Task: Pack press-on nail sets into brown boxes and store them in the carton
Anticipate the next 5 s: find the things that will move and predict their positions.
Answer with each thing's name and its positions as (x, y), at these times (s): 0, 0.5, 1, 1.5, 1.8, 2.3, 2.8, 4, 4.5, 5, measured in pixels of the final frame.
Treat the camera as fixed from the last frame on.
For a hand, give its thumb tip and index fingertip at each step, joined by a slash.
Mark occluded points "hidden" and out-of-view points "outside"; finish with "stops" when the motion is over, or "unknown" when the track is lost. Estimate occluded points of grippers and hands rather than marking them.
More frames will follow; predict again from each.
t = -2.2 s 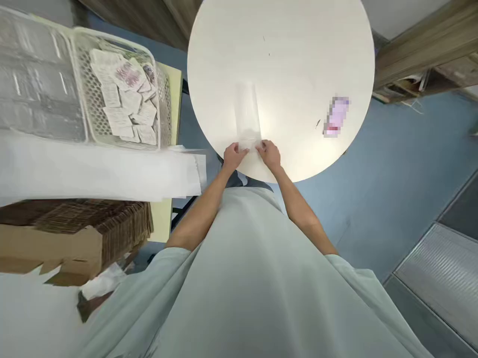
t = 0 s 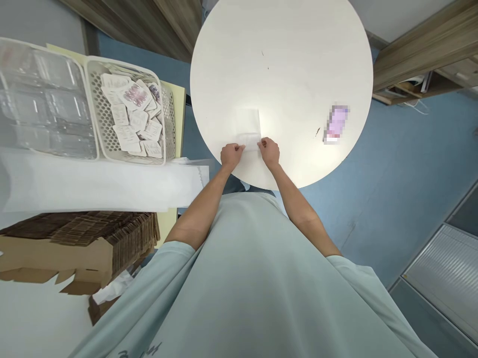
white foam-wrapped nail set: (249, 135) (251, 133) (250, 148) (250, 144) (248, 146) (243, 150) (244, 150) (219, 145) stops
small brown cardboard box: (58, 262) (58, 262) (58, 262) (58, 262) (58, 262) (58, 262) (58, 262) (58, 262) (58, 262) (48, 268)
left hand: (244, 145)/(242, 153) (252, 147)/(254, 136) (248, 165)/(251, 154) (245, 151)/(242, 151) (245, 150)/(241, 149) (239, 154)/(231, 152) (239, 157)/(238, 151) (202, 186)/(204, 181) (139, 241)/(139, 234) (115, 253)/(113, 250)
right hand: (259, 141)/(259, 141) (255, 151)/(249, 138) (254, 165)/(251, 156) (256, 150)/(256, 147) (256, 149)/(258, 144) (253, 149)/(250, 149) (249, 158)/(250, 159) (245, 166)/(244, 167) (221, 186)/(221, 186) (152, 234)/(161, 226)

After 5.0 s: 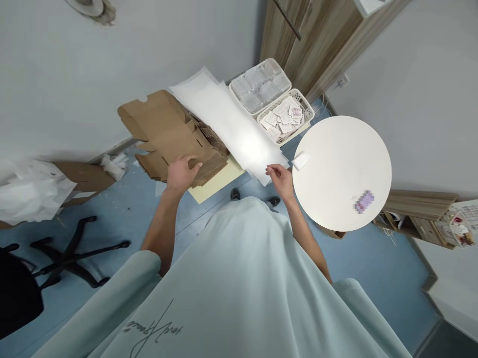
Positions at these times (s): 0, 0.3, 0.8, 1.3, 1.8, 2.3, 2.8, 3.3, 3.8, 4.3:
small brown cardboard box: (163, 134) (163, 135) (160, 133) (165, 133) (227, 123) (330, 155) (336, 184) (330, 187) stops
left hand: (203, 163)/(199, 161) (200, 165)/(199, 162) (195, 158)/(200, 161) (185, 155)/(192, 154) (219, 163)/(239, 156) (302, 179)/(319, 185) (311, 191)/(314, 192) (305, 193)/(307, 194) (308, 190)/(307, 192) (306, 188)/(309, 182)
right hand: (268, 167)/(266, 169) (253, 165)/(251, 168) (216, 164)/(209, 159) (218, 167)/(212, 168) (272, 139)/(270, 132) (344, 188)/(342, 188) (339, 206)/(338, 206) (337, 206)/(338, 204) (329, 192)/(334, 186) (316, 204)/(331, 191)

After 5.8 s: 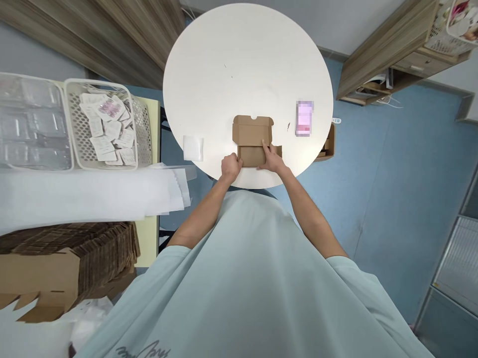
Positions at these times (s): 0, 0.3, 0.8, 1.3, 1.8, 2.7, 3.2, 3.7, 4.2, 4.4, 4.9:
white foam-wrapped nail set: (193, 148) (193, 148) (193, 148) (193, 148) (193, 148) (195, 150) (233, 164) (250, 160) stops
left hand: (239, 160)/(239, 162) (239, 161)/(238, 161) (239, 161)/(241, 162) (238, 162)/(240, 163) (238, 164)/(239, 165) (198, 152)/(188, 150) (235, 164)/(224, 164) (251, 159)/(241, 159) (246, 161)/(246, 155) (245, 163)/(247, 157) (241, 137)/(228, 125)
right hand: (254, 170)/(262, 139) (253, 168)/(262, 140) (280, 159)/(279, 162) (265, 157)/(267, 159) (269, 160)/(267, 162) (268, 160)/(269, 168) (244, 164)/(250, 160) (252, 159)/(256, 155) (258, 158)/(258, 156) (258, 161)/(257, 159) (271, 138)/(277, 135)

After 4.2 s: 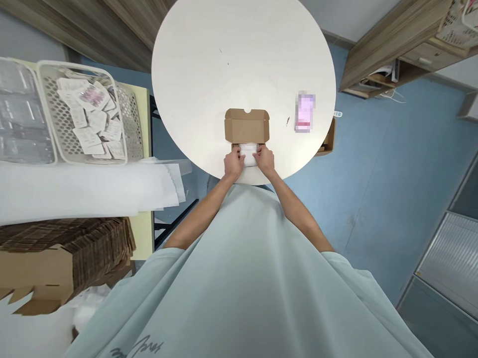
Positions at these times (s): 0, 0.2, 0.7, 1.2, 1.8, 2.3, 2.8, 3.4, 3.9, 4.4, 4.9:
small brown cardboard box: (247, 136) (250, 138) (249, 140) (249, 137) (250, 145) (250, 152) (250, 154) (248, 151) (247, 149) (249, 158) (249, 159)
left hand: (242, 156)/(243, 150) (242, 158)/(244, 152) (238, 132)/(224, 118) (238, 132)/(225, 111) (239, 156)/(238, 139) (235, 166)/(240, 161) (234, 167)/(239, 164) (233, 164)/(235, 155) (232, 162)/(233, 155) stops
right hand: (255, 154)/(255, 152) (255, 157)/(254, 155) (269, 134)/(275, 130) (262, 127)/(271, 118) (263, 156)/(265, 142) (265, 167)/(261, 163) (264, 166)/(261, 160) (263, 165)/(262, 156) (259, 160)/(260, 154) (265, 157)/(264, 154) (263, 155)/(262, 151)

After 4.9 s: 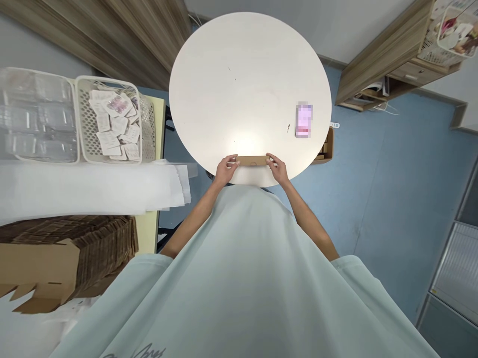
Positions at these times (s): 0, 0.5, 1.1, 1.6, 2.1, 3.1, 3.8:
small brown cardboard box: (252, 161) (252, 160) (252, 174) (254, 181) (275, 209) (344, 198) (349, 151)
left hand: (238, 162)/(238, 156) (238, 160)/(238, 155) (243, 181)/(240, 177) (241, 187)/(237, 184) (260, 213)/(256, 206) (332, 196)/(324, 194) (345, 159)/(338, 155)
right hand: (266, 158)/(264, 154) (267, 156)/(264, 154) (263, 180)/(265, 178) (267, 191)/(271, 188) (288, 227)/(291, 220) (362, 211)/(355, 207) (356, 157)/(357, 158)

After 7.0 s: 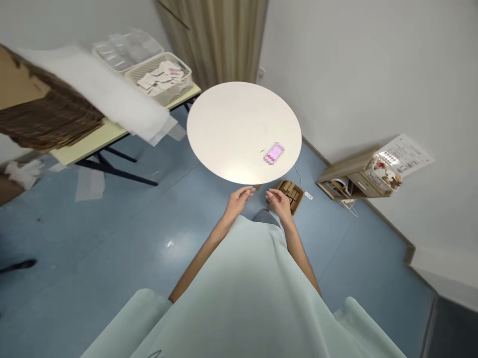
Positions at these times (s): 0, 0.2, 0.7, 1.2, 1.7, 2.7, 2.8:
white press-on nail set card: hidden hidden hidden hidden (141, 88) (146, 76) (147, 74)
left hand: (251, 191)/(254, 189) (223, 187)/(229, 184) (156, 153)/(167, 155) (127, 110)/(140, 120) (143, 95)/(150, 98) (139, 73)/(141, 80) (139, 70)/(142, 80)
right hand: (268, 193)/(267, 192) (241, 187)/(243, 187) (178, 151)/(185, 156) (155, 110)/(163, 119) (147, 89)/(160, 102) (154, 90)/(166, 103) (151, 84)/(163, 98)

